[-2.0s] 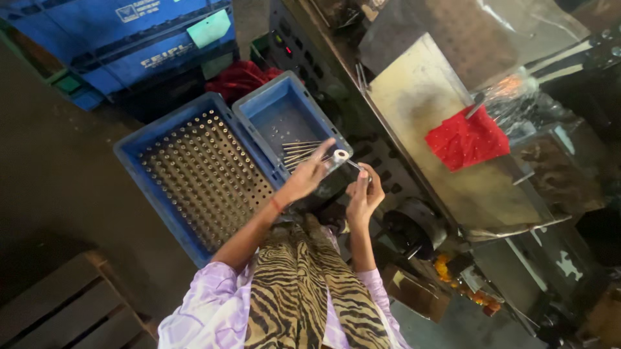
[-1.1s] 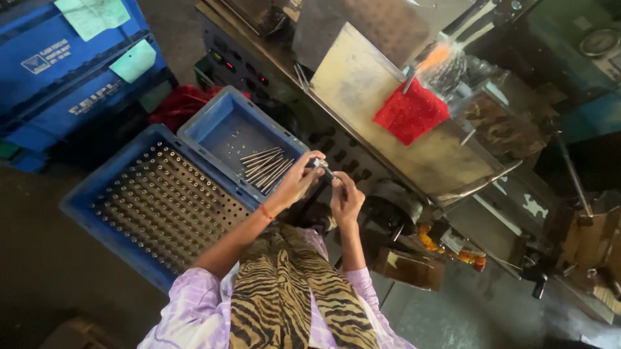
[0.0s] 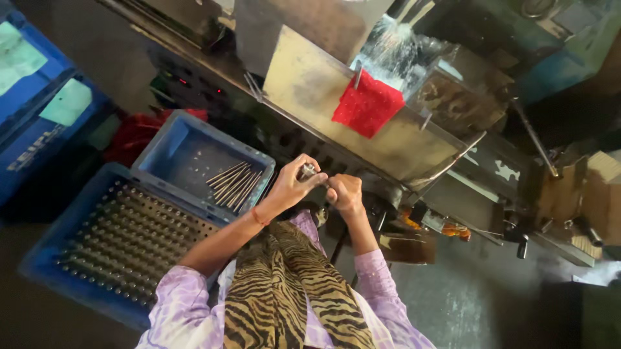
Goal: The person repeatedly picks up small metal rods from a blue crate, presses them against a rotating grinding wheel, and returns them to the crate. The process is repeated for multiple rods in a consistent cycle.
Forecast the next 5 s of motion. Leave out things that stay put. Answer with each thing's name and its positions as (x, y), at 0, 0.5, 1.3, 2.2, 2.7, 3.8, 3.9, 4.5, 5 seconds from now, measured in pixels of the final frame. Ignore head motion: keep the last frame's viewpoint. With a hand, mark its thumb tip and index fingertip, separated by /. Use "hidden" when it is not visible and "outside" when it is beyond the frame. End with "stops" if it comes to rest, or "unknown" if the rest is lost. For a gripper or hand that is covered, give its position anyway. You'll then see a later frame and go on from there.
small metal rod: (305, 174) (366, 134) (400, 49) (398, 44) (417, 24) (395, 27) (398, 23) stops
small metal rod: hidden hidden hidden (415, 14) (433, 6) (414, 10) (415, 6) outside (365, 55)
ring-shaped metal clamp with handle: (312, 174) (386, 128) (413, 11) (406, 10) outside (398, 2) outside outside outside
ring-shaped metal clamp with handle: hidden hidden (402, 0) (402, 0) outside outside outside outside (370, 51)
long metal tailstock lever: (535, 139) (535, 139) (541, 130) (534, 127) (534, 125) (533, 127) (532, 128) (537, 139) (537, 139)
left hand: (324, 176)/(316, 172) (397, 124)/(390, 122) outside (422, 1)/outside outside outside outside outside (382, 57)/(376, 63)
right hand: (325, 190)/(329, 185) (384, 147)/(392, 140) (566, 131)/(556, 151) (566, 138)/(555, 153) (573, 136)/(557, 149) (573, 136)/(558, 149) (568, 138)/(554, 151) (487, 192)/(475, 194) (481, 188)/(482, 191)

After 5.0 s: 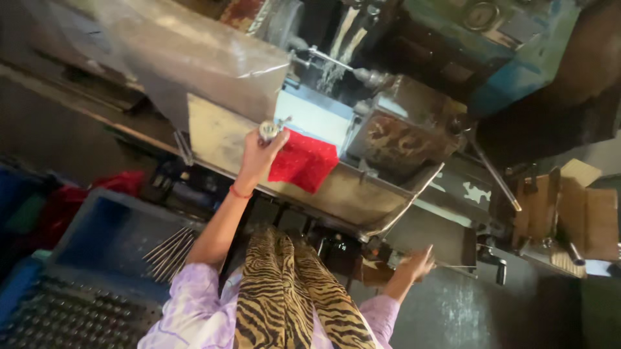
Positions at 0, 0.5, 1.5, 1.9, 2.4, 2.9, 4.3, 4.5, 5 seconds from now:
small metal rod: (268, 133) (183, 228) (149, 289) (146, 301) (173, 289) (148, 235) (89, 317) (84, 307) (148, 300)
ring-shaped metal clamp with handle: (273, 128) (166, 213) (121, 280) (114, 296) (139, 282) (113, 235) (100, 311) (94, 306) (160, 276)
small metal snap gauge: (370, 165) (359, 159) (200, 254) (212, 252) (230, 246) (334, 187) hidden hidden hidden
left hand: (286, 134)/(282, 141) (161, 207)/(170, 201) (116, 270)/(121, 257) (108, 294)/(120, 279) (139, 273)/(142, 268) (95, 220)/(105, 227) (97, 297)/(98, 316) (91, 296)/(101, 303) (148, 299)/(151, 295)
right hand: (433, 244)/(435, 246) (339, 164)/(337, 167) (160, 287)/(164, 284) (174, 279)/(187, 287) (203, 268)/(205, 278) (319, 214)/(318, 205) (119, 307)/(119, 297) (106, 314)/(112, 299) (174, 285)/(183, 271)

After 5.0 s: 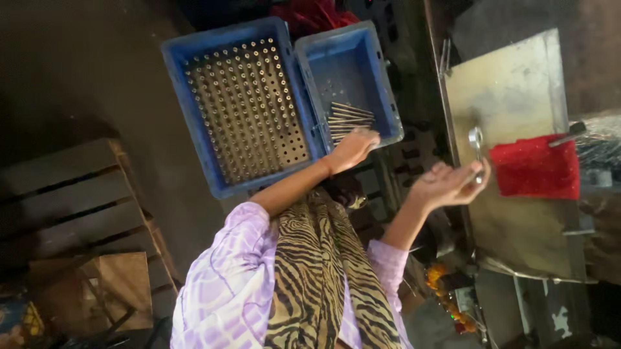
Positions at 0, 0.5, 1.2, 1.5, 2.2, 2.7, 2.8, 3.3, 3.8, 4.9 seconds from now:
small metal rod: (369, 142) (277, 121) hidden hidden hidden hidden hidden hidden hidden hidden
small metal rod: hidden hidden (285, 118) (324, 161) (388, 183) (387, 175) (427, 170) (510, 188) outside outside
ring-shaped metal clamp with handle: (477, 148) (449, 181) (425, 178) (392, 159) (398, 184) (429, 176) (440, 177) (524, 196) outside outside
left hand: (376, 142)/(377, 141) (286, 123)/(284, 123) (288, 114)/(285, 113) (345, 129)/(356, 123) (392, 197)/(405, 183) (435, 182)/(427, 178) (448, 187)/(440, 181) (528, 208)/(520, 199) outside outside
right hand: (476, 164)/(479, 161) (452, 195)/(453, 193) (426, 189)/(430, 186) (403, 171)/(402, 165) (411, 182)/(398, 188) (429, 194)/(431, 195) (443, 196)/(442, 197) (525, 217)/(515, 211) outside outside

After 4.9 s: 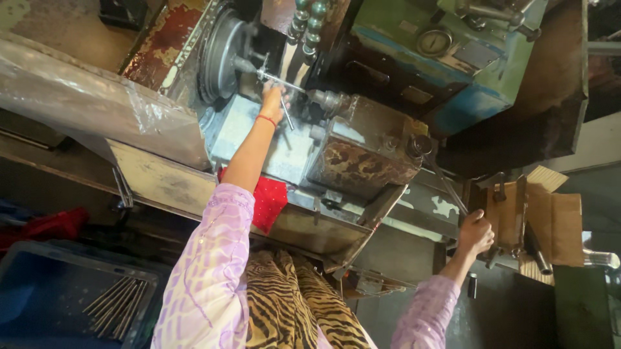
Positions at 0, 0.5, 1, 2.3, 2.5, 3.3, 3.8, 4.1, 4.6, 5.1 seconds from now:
small metal rod: (282, 81) (287, 82) (292, 89) (254, 237) (235, 266) (206, 251) (209, 251) (209, 252) (199, 248) (192, 244)
small metal rod: (285, 112) (291, 98) (289, 90) (282, 84) stops
ring-shaped metal clamp with handle: (263, 71) (273, 72) (275, 76) (261, 234) (243, 265) (211, 248) (214, 248) (214, 248) (203, 245) (197, 241)
ring-shaped metal clamp with handle: (274, 88) (280, 81) (271, 77) (244, 83) stops
long metal tailstock lever: (449, 189) (449, 187) (448, 187) (454, 209) stops
left hand: (285, 76)/(279, 67) (295, 74)/(289, 63) (302, 81)/(282, 65) (274, 243)/(274, 236) (251, 274)/(253, 270) (219, 248)/(218, 250) (222, 251)/(220, 249) (222, 251)/(221, 250) (212, 246)/(212, 244) (205, 242)/(206, 242)
right hand: (481, 207)/(475, 218) (485, 207)/(480, 216) (486, 206)/(477, 214) (280, 255)/(286, 245) (246, 284)/(251, 277) (324, 271)/(317, 263) (312, 299)/(304, 282) (307, 297)/(299, 276) (328, 269)/(319, 258) (334, 286)/(328, 276)

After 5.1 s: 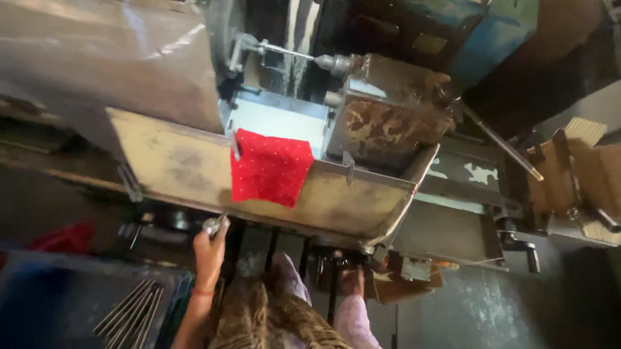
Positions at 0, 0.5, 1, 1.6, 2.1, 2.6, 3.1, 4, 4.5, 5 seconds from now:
small metal rod: (211, 228) (234, 213) (256, 241) outside outside outside outside outside hidden hidden
ring-shaped metal clamp with handle: (215, 224) (239, 207) (262, 235) outside outside outside outside outside outside outside
left hand: (225, 223)/(225, 226) (249, 207)/(244, 211) (271, 240)/(268, 232) outside outside outside outside outside outside outside
right hand: (377, 270)/(366, 261) (437, 289)/(425, 277) (284, 265)/(291, 242) outside outside outside outside outside outside outside

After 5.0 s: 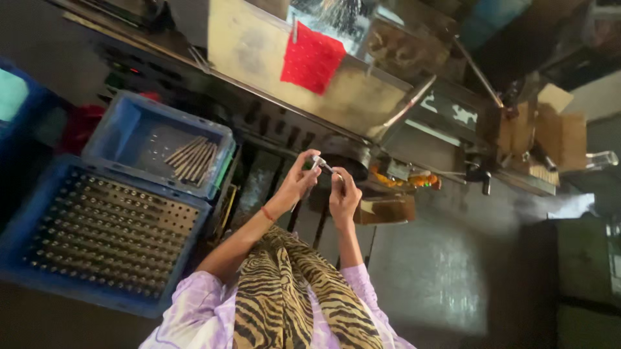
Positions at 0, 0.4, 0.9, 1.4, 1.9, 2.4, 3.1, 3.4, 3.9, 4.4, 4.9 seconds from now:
small metal rod: (305, 184) (347, 214) (377, 235) (342, 225) (334, 188) (272, 176) (273, 121) (317, 57) outside outside outside
ring-shaped metal clamp with handle: (324, 165) (367, 191) (382, 231) (366, 202) (341, 186) (297, 158) (295, 108) (336, 27) outside outside outside
left hand: (317, 172)/(317, 156) (362, 198)/(361, 185) (383, 241)/(389, 225) (377, 206)/(371, 205) (355, 191)/(347, 187) (302, 155)/(295, 155) (302, 101)/(297, 104) (344, 27)/(342, 31) outside outside outside
right hand: (336, 174)/(337, 169) (377, 200)/(379, 195) (392, 218)/(383, 225) (377, 213)/(380, 211) (358, 199)/(356, 193) (309, 186)/(324, 187) (300, 127)/(319, 133) (386, 64)/(392, 66) (497, 50)/(497, 65) (500, 57)/(494, 78) (502, 56)/(495, 76)

